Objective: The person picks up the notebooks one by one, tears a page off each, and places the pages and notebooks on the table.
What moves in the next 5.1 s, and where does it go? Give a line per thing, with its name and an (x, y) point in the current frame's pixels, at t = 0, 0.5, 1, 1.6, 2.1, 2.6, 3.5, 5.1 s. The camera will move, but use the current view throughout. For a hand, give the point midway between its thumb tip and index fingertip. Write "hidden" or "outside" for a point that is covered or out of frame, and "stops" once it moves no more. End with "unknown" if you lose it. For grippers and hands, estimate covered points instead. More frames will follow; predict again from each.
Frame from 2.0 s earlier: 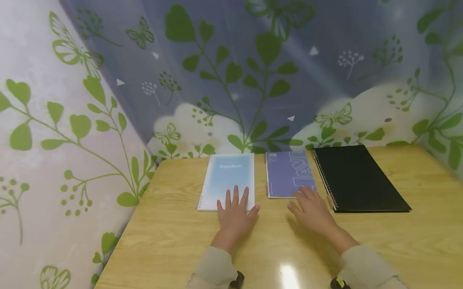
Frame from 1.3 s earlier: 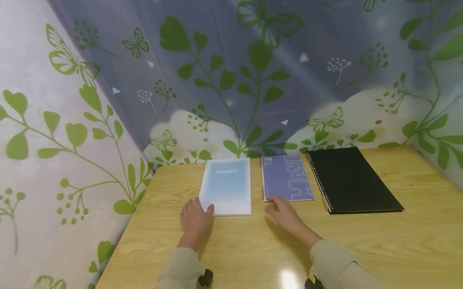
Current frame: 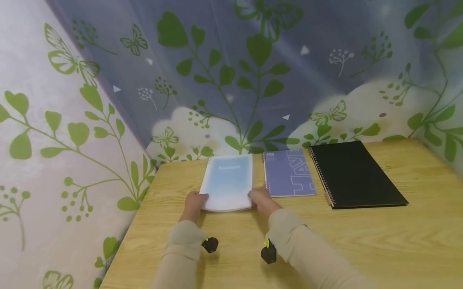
light blue and white spiral notebook: (228, 181) (227, 184) (228, 201) (228, 213) (228, 214) (228, 213) (227, 215) (217, 216)
left hand: (206, 191) (202, 193) (200, 209) (207, 227) (211, 230) (227, 238) (197, 222) unknown
right hand: (251, 192) (253, 196) (256, 208) (252, 229) (255, 233) (253, 224) (246, 229) (239, 232)

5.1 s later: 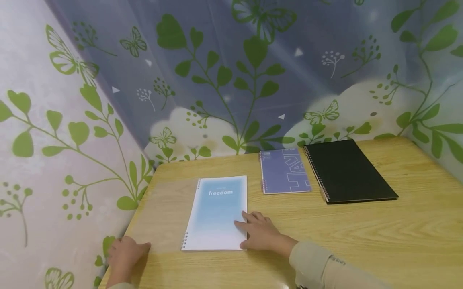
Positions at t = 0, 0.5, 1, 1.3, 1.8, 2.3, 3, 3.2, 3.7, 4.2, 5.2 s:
light blue and white spiral notebook: (216, 213) (217, 212) (218, 212) (219, 211) (219, 211) (218, 211) (213, 213) (206, 211) (194, 209) (192, 213) (193, 213)
right hand: (237, 229) (237, 229) (237, 228) (236, 226) (236, 222) (235, 213) (242, 215) stops

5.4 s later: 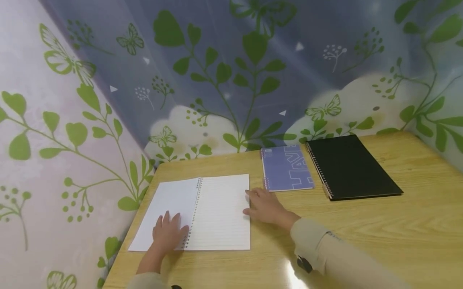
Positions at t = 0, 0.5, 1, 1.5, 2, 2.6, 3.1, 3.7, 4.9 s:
left hand: (183, 217) (190, 209) (190, 208) (190, 209) (191, 207) (195, 191) stops
right hand: (244, 198) (243, 184) (242, 185) (240, 184) (241, 194) (245, 194) (244, 196) (244, 198) (243, 219)

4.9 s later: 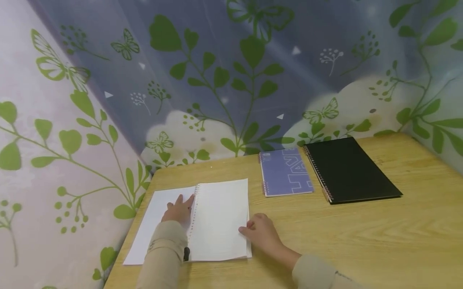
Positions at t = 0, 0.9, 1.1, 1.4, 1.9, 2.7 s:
white lined notebook page: (221, 219) (221, 217) (222, 217) (222, 217) (223, 219) (227, 204)
right hand: (243, 225) (248, 229) (248, 229) (252, 227) (253, 226) (258, 204)

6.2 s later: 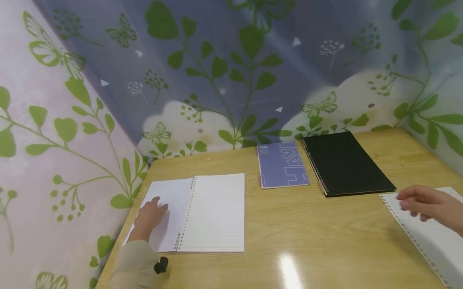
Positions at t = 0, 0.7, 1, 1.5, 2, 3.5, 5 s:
light blue and white spiral notebook: (188, 212) (188, 213) (187, 213) (187, 213) (186, 212) (203, 208) (202, 211)
left hand: (166, 201) (133, 239) (131, 239) (132, 241) (123, 225) (216, 220) (225, 232)

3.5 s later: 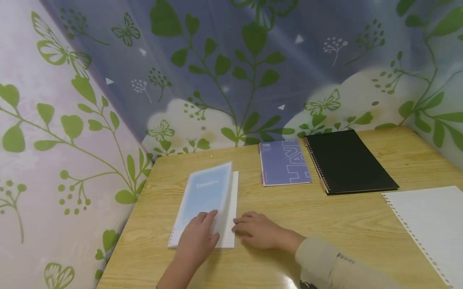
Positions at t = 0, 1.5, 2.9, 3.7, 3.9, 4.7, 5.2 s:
purple spiral notebook: (285, 162) (285, 162) (284, 164) (284, 160) (284, 157) (275, 201) (274, 209)
left hand: (217, 217) (226, 228) (267, 178) (264, 174) (264, 173) (253, 219) (253, 220)
right hand: (237, 228) (254, 213) (301, 175) (301, 169) (302, 165) (293, 204) (294, 216)

